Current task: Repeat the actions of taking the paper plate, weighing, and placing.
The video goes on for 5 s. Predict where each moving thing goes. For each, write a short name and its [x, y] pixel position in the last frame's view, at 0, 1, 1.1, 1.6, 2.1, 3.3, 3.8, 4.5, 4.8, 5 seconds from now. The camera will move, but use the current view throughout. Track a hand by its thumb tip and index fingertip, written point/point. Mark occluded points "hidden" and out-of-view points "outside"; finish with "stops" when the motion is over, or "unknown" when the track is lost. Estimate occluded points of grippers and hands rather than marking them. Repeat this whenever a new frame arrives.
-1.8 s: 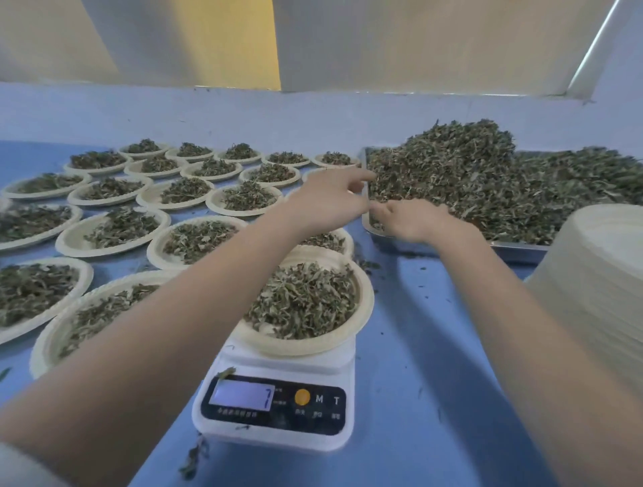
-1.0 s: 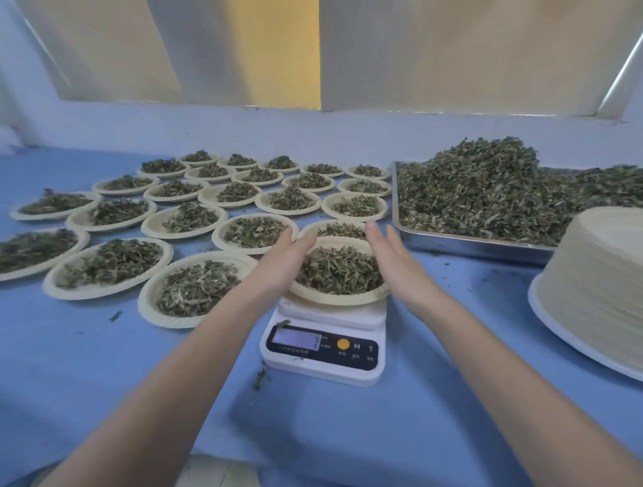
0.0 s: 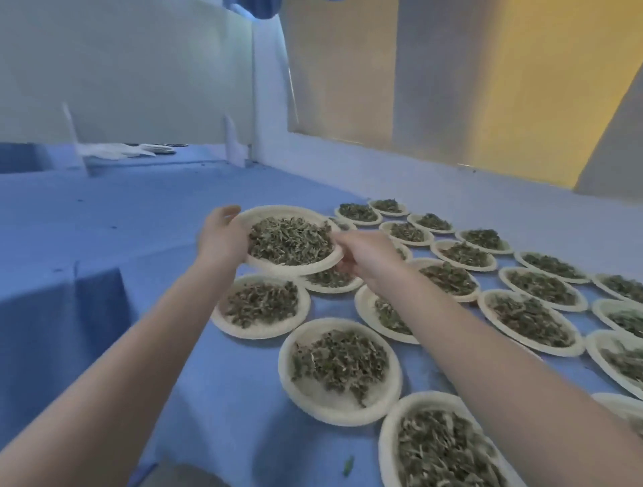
paper plate of dried leaves: [287, 240] [220, 260] [230, 257] stops
left hand: [232, 224]/[236, 204] [189, 244]/[193, 244] [210, 233]/[214, 233] [533, 282]/[544, 289] unknown
right hand: [330, 240]/[328, 248] [237, 234]/[260, 231] [245, 228]/[266, 226] [544, 271]/[524, 270] unknown

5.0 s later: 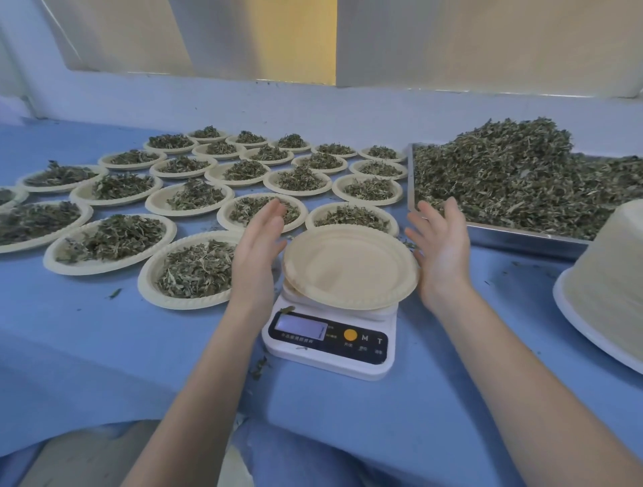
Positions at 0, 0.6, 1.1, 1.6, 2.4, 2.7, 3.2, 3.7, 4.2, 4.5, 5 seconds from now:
handful of dried leaves: hidden hidden hidden hidden hidden hidden hidden [435, 208] [429, 204] [420, 204] [441, 193]
left hand: [283, 214]/[280, 196] [320, 197]/[323, 173] [312, 209]/[315, 188] [309, 219]/[305, 192] [426, 207]/[431, 198] [413, 202]/[415, 199] [425, 204]/[424, 192] [422, 202]/[421, 193] [414, 202]/[420, 200] [406, 204]/[418, 203] [420, 183]/[425, 172]
right hand: [444, 201]/[413, 201] [371, 242]/[398, 193] [368, 338]/[420, 238] [410, 266]/[440, 220] [422, 200]/[437, 191] [417, 192]/[414, 201] [425, 183]/[431, 173] [419, 191]/[419, 199] [419, 200]/[422, 204] [415, 207]/[418, 209] [463, 167]/[456, 181]

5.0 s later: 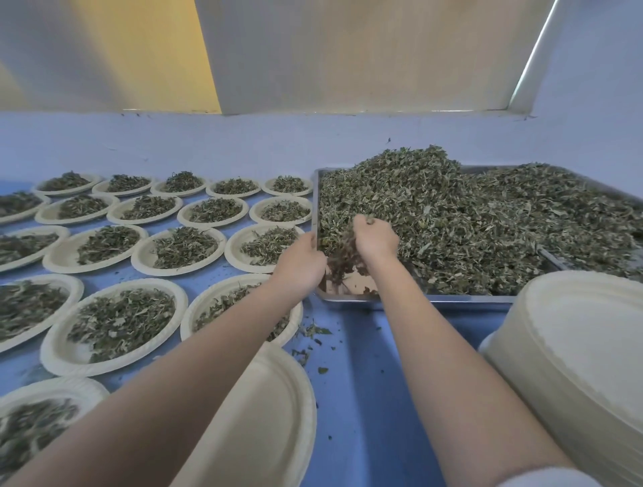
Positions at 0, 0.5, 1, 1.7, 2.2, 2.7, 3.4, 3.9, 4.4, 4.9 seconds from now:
paper plate: [246, 424] [246, 424] [246, 424] [246, 424] [246, 424] [182, 354] outside [62, 173] [63, 180] [63, 188]
handful of dried leaves: [344, 255] [289, 253] [194, 439] [201, 453] [201, 453] [164, 366] outside [54, 169] [57, 177] [60, 184]
left hand: [316, 251]/[322, 232] [263, 250]/[289, 265] [159, 364]/[178, 372] [162, 339]/[201, 321] [153, 359]/[180, 334] [52, 368]/[58, 319] outside outside unknown
right hand: [363, 218]/[358, 238] [302, 219]/[281, 227] [120, 436]/[155, 422] [191, 371]/[164, 340] [205, 364]/[188, 352] [206, 286]/[221, 260] outside [50, 172]/[62, 174] unknown

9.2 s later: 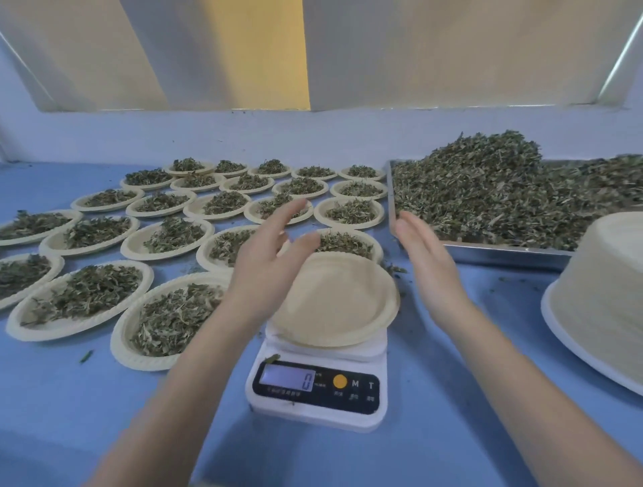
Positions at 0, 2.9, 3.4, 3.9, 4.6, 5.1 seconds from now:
handful of dried leaves: hidden [417, 223] [396, 190] [322, 255] [330, 295] [330, 295]
left hand: [318, 233]/[312, 194] [428, 192]/[430, 196] [395, 176]/[419, 177] [320, 235]/[340, 250] [301, 222]/[295, 218] [337, 221]/[334, 221]
right hand: [394, 220]/[395, 205] [435, 197]/[435, 215] [409, 150]/[401, 173] [321, 209]/[333, 240] [297, 215]/[285, 227] [328, 204]/[316, 221]

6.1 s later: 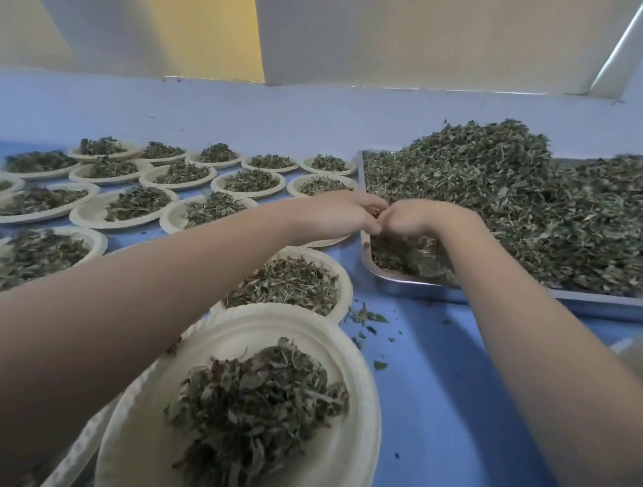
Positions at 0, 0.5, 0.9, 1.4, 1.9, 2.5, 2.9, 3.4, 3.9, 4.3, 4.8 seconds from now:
small bunch of dried leaves: [402, 244] [376, 231] [394, 244] [280, 302] [218, 372] hidden hidden hidden hidden hidden hidden
pinch of dried leaves: hidden hidden hidden hidden hidden hidden hidden [197, 366] [230, 288] [264, 282] [349, 235]
left hand: [376, 228]/[389, 203] [370, 234]/[379, 206] [341, 229]/[352, 204] [219, 222]/[235, 202] [115, 296]/[172, 274] [31, 369]/[107, 297] [57, 402]/[132, 316] [55, 399]/[120, 318] [44, 401]/[112, 314] [64, 396]/[127, 305] [76, 324]/[139, 278]
right hand: [377, 224]/[377, 232] [358, 247]/[369, 265] [373, 224]/[393, 247] [216, 242]/[239, 305] [300, 288]/[235, 264] [361, 292]/[302, 258] [241, 363]/[245, 303] [172, 382]/[174, 355] [233, 288]/[231, 269] [266, 290]/[267, 272] [352, 228]/[356, 219]

